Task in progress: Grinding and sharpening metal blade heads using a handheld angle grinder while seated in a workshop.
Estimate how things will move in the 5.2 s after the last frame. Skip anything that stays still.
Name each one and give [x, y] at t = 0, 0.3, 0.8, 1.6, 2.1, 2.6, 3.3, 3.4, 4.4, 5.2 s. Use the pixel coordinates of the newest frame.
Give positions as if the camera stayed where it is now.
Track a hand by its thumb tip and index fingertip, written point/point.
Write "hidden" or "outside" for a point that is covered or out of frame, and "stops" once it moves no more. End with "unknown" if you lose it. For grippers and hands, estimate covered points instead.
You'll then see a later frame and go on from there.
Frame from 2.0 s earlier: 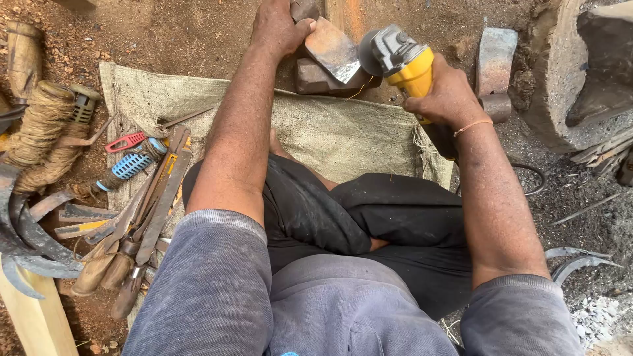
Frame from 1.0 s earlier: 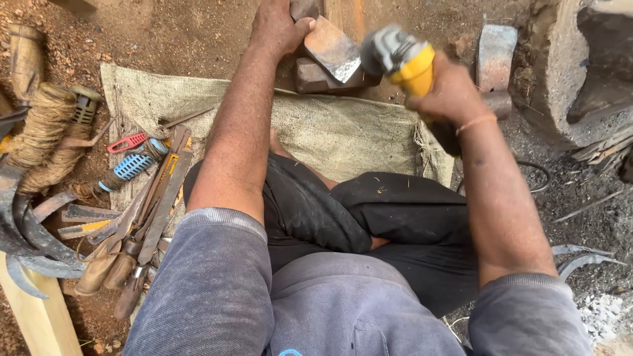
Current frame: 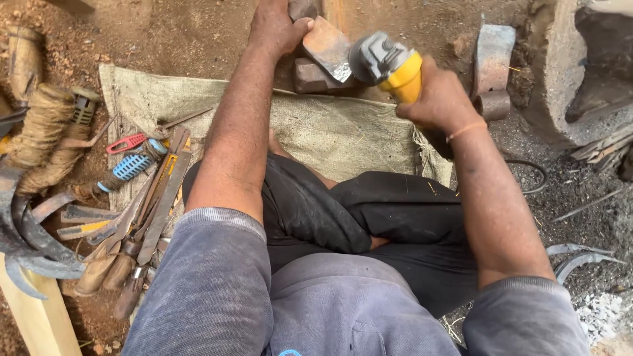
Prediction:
yellow angle grinder: [404, 77] [406, 71] [392, 82] [400, 67] [403, 75] [407, 68] [397, 76] [401, 74] [393, 82] [408, 61]
left hand: [311, 23]/outside [312, 23]/outside [310, 24]/[290, 1] [312, 24]/[291, 6] [310, 24]/outside [309, 24]/[288, 6] [307, 19]/[290, 12] [307, 24]/[288, 13] [308, 22]/[289, 11] [306, 21]/[288, 6]
right hand: [405, 108]/[417, 69] [405, 104]/[418, 64] [393, 114]/[407, 77] [403, 100]/[419, 60] [404, 105]/[418, 64] [404, 99]/[418, 66] [395, 107]/[411, 70] [398, 104]/[419, 68] [393, 113]/[407, 70] [406, 92]/[424, 58]

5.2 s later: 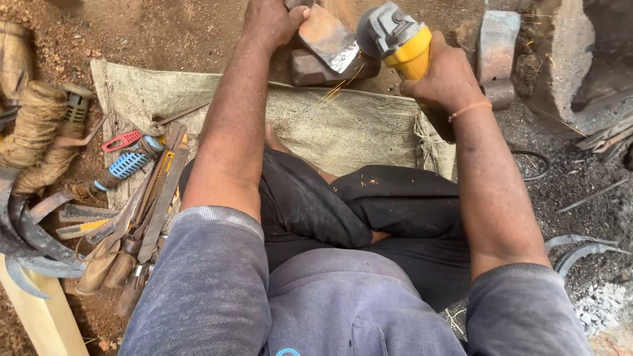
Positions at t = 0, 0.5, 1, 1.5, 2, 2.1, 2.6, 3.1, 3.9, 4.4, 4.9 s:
yellow angle grinder: [410, 54] [400, 76] [401, 73] [451, 60] [450, 59] [443, 64] [442, 67] [439, 58] [425, 53] [422, 58] [408, 69]
metal blade head with shiny edge: [325, 35] [324, 31] [324, 25] [326, 39] [304, 19] [308, 9] [326, 37] [336, 39] stops
left hand: [306, 13]/outside [308, 9]/outside [307, 6]/outside [305, 13]/outside outside outside/[296, 1] [300, 39]/[301, 19] [306, 26]/[292, 29] [310, 30]/[297, 27] [313, 31]/[297, 17] [314, 33]/[298, 15]
right hand: [408, 86]/[426, 51] [400, 105]/[414, 63] [398, 107]/[412, 68] [436, 83]/[466, 46] [436, 85]/[463, 51] [433, 89]/[458, 61] [434, 91]/[455, 62] [434, 91]/[454, 49] [426, 89]/[450, 43] [422, 94]/[444, 51] [410, 102]/[427, 59]

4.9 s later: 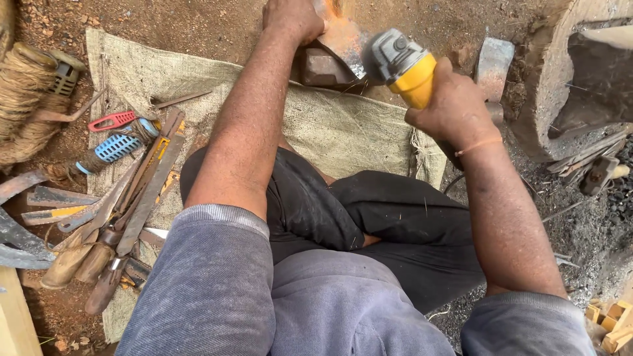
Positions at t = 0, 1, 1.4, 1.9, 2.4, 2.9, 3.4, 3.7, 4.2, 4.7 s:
yellow angle grinder: [415, 80] [405, 86] [408, 76] [417, 60] [401, 75] [416, 70] [413, 78] [407, 85] [409, 84] [401, 89]
right hand: [414, 114]/[435, 73] [405, 119]/[427, 79] [410, 113]/[430, 71] [418, 97]/[441, 60] [408, 113]/[424, 70] [415, 107]/[434, 71] [412, 114]/[435, 76] [403, 117]/[427, 82] [406, 118]/[425, 80] [399, 123]/[423, 83]

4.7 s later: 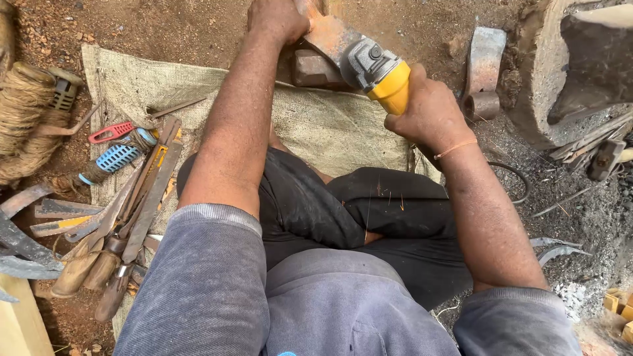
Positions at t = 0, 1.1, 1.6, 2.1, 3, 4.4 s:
yellow angle grinder: [392, 87] [407, 65] [394, 75] [394, 67] [422, 45] [393, 75]
left hand: [310, 26]/[288, 7] [311, 23]/outside [309, 22]/outside [303, 19]/[287, 0] [309, 19]/outside [303, 20]/outside
right hand: [392, 121]/[414, 79] [405, 103]/[426, 63] [399, 110]/[418, 68] [397, 103]/[415, 66] [415, 85]/[441, 49] [395, 111]/[410, 74]

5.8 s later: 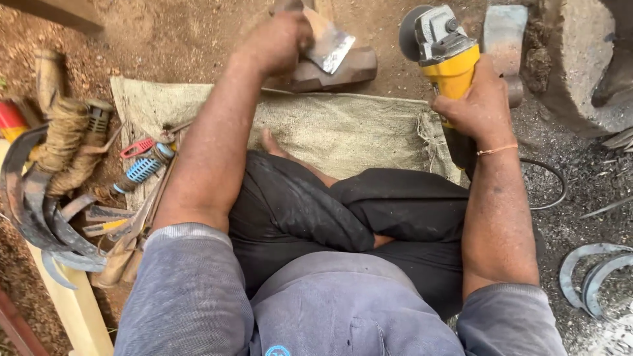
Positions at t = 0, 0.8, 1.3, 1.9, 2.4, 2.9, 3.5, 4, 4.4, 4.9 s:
yellow angle grinder: [452, 71] [426, 68] [409, 84] [415, 71] [406, 80] [408, 75] [401, 82] [393, 88] [412, 75] [414, 68]
metal blade head with shiny edge: [324, 41] [339, 50] stops
left hand: [310, 45]/[315, 46] [316, 32]/[305, 30] stops
right hand: [439, 100]/[465, 64] [424, 100]/[442, 58] [412, 114]/[426, 75] [416, 102]/[435, 64] [410, 113]/[423, 74] [408, 109]/[426, 71] [406, 115]/[420, 77] [396, 121]/[408, 77] [413, 108]/[426, 69] [412, 99]/[431, 59]

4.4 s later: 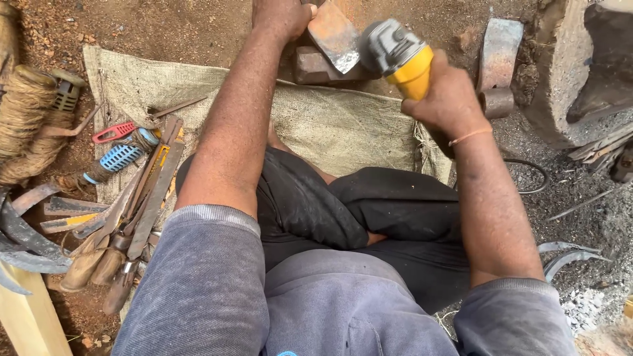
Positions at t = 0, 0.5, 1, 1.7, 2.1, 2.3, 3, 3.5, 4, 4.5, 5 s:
yellow angle grinder: [412, 72] [415, 65] [406, 77] [393, 86] [408, 73] [397, 74] [406, 64] [461, 57] [453, 61] [448, 57] [424, 67]
metal blade head with shiny edge: [332, 32] [332, 31] [330, 30] [328, 28] [330, 30] [329, 22] [332, 24] [334, 17] [304, 18] [327, 19] [332, 33]
left hand: [315, 8]/[300, 1] [314, 8]/[299, 2] [313, 8]/outside [311, 5]/[299, 1] [314, 6]/outside [301, 4]/[293, 1] [315, 3]/outside outside outside [293, 30]/[299, 21] [304, 13]/[291, 12]
right hand: [410, 105]/[426, 67] [410, 96]/[433, 58] [405, 107]/[425, 72] [394, 118]/[410, 80] [406, 105]/[423, 66] [396, 113]/[409, 67] [404, 107]/[424, 65] [445, 87]/[473, 53] [437, 85]/[472, 54] [428, 83]/[449, 52] [419, 99]/[446, 63]

